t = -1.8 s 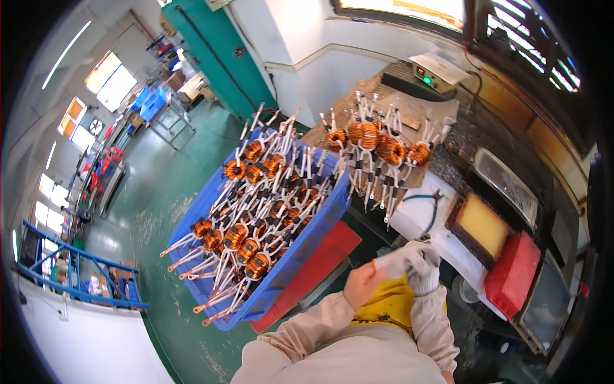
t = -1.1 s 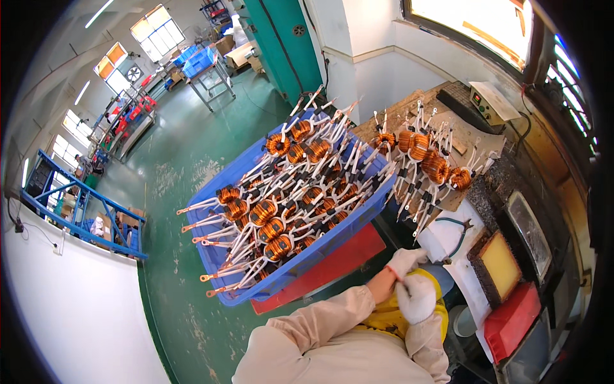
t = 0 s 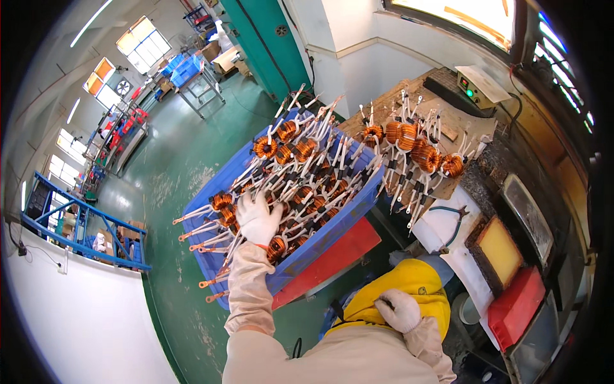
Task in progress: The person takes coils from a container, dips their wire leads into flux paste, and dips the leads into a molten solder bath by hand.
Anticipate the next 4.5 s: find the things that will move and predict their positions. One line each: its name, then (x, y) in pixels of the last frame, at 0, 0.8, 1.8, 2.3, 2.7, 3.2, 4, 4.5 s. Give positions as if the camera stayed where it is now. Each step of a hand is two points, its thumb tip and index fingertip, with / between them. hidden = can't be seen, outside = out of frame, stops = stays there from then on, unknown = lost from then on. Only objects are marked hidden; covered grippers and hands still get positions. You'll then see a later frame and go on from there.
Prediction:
copper toroidal coil with white leads: (305, 150) (308, 149) (346, 147) (453, 257) (430, 303) (465, 284) (462, 290) (456, 289)
left hand: (280, 205)/(263, 189) (303, 150)/(296, 150) (333, 142)/(326, 136) (438, 273)/(441, 267) (418, 313)/(422, 311) (389, 229)/(394, 209) (413, 242)/(420, 235) (410, 243)/(416, 242)
right hand: (379, 304)/(382, 302) (375, 303)/(378, 301) (416, 283)/(414, 283) (471, 273)/(467, 257) (444, 290)/(437, 288) (493, 297)/(481, 297) (487, 303)/(475, 295) (481, 301)/(470, 298)

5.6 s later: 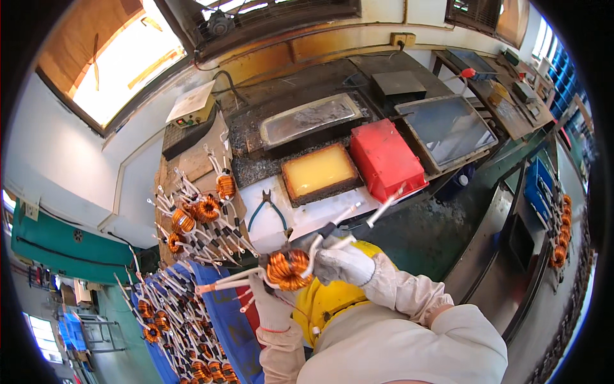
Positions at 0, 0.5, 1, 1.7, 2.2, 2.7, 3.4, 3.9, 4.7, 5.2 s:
copper toroidal coil with white leads: (289, 269) (284, 244) (305, 247) (321, 238) (338, 226) (343, 222) (380, 135) (377, 135) (371, 138) (368, 139)
left hand: (251, 273)/(271, 253) (250, 256)/(279, 232) (269, 261)/(286, 240) (291, 260)/(287, 240) (271, 258)/(282, 248) (279, 255)/(288, 249) (268, 293)/(254, 284) (270, 294)/(254, 284) unknown
right hand: (320, 252)/(312, 252) (308, 299)/(305, 238) (307, 268)/(315, 221) (326, 249)/(317, 235) (340, 237)/(339, 222) (342, 239)/(343, 217) (383, 137)/(384, 133) (379, 143)/(380, 129) (372, 145)/(376, 128) (369, 147)/(373, 128)

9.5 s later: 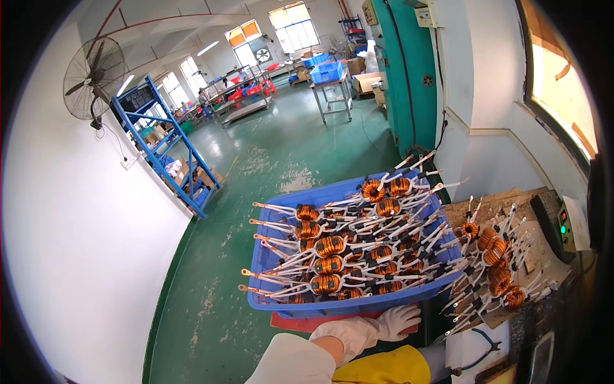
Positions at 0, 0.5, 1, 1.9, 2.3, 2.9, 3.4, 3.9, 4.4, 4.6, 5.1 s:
left hand: (405, 335)/(420, 318) (403, 333)/(417, 318) (404, 327)/(417, 317) (403, 330)/(414, 315) (351, 292)/(357, 280) (404, 330)/(415, 316) (400, 322)/(411, 307) (399, 330)/(412, 316) stops

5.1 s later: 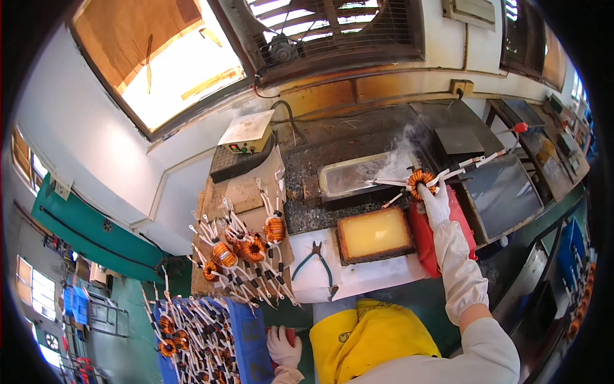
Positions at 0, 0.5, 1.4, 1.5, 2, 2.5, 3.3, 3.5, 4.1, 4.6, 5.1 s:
copper toroidal coil with white leads: (421, 184) (422, 182) (428, 173) (425, 171) (422, 167) (421, 168) (421, 167) (421, 167) (422, 167) stops
right hand: (421, 186)/(429, 179) (422, 185)/(430, 179) (425, 177)/(433, 171) (421, 176)/(431, 170) (417, 174)/(427, 168) (416, 175)/(427, 168) (416, 174)/(427, 169) (416, 175)/(427, 168) (417, 174)/(428, 168) (420, 172)/(431, 168) (421, 170)/(432, 166)

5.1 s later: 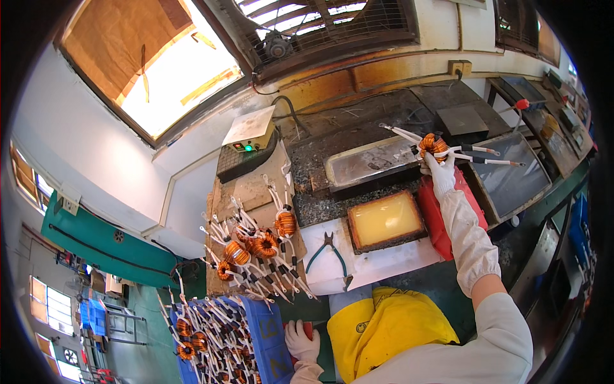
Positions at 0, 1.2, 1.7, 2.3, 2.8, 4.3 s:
copper toroidal coil with white leads: (433, 148) (469, 162) (483, 197) (422, 221) (328, 233) (247, 246)
left hand: (315, 332)/(300, 323) (315, 330)/(301, 321) (315, 321)/(308, 315) (424, 265)/(416, 244) (340, 268)/(333, 258) (267, 259)/(246, 263)
right hand: (427, 153)/(438, 148) (471, 161)/(465, 155) (496, 191)/(482, 185) (437, 223)/(415, 229) (360, 241)/(337, 260) (457, 186)/(454, 180)

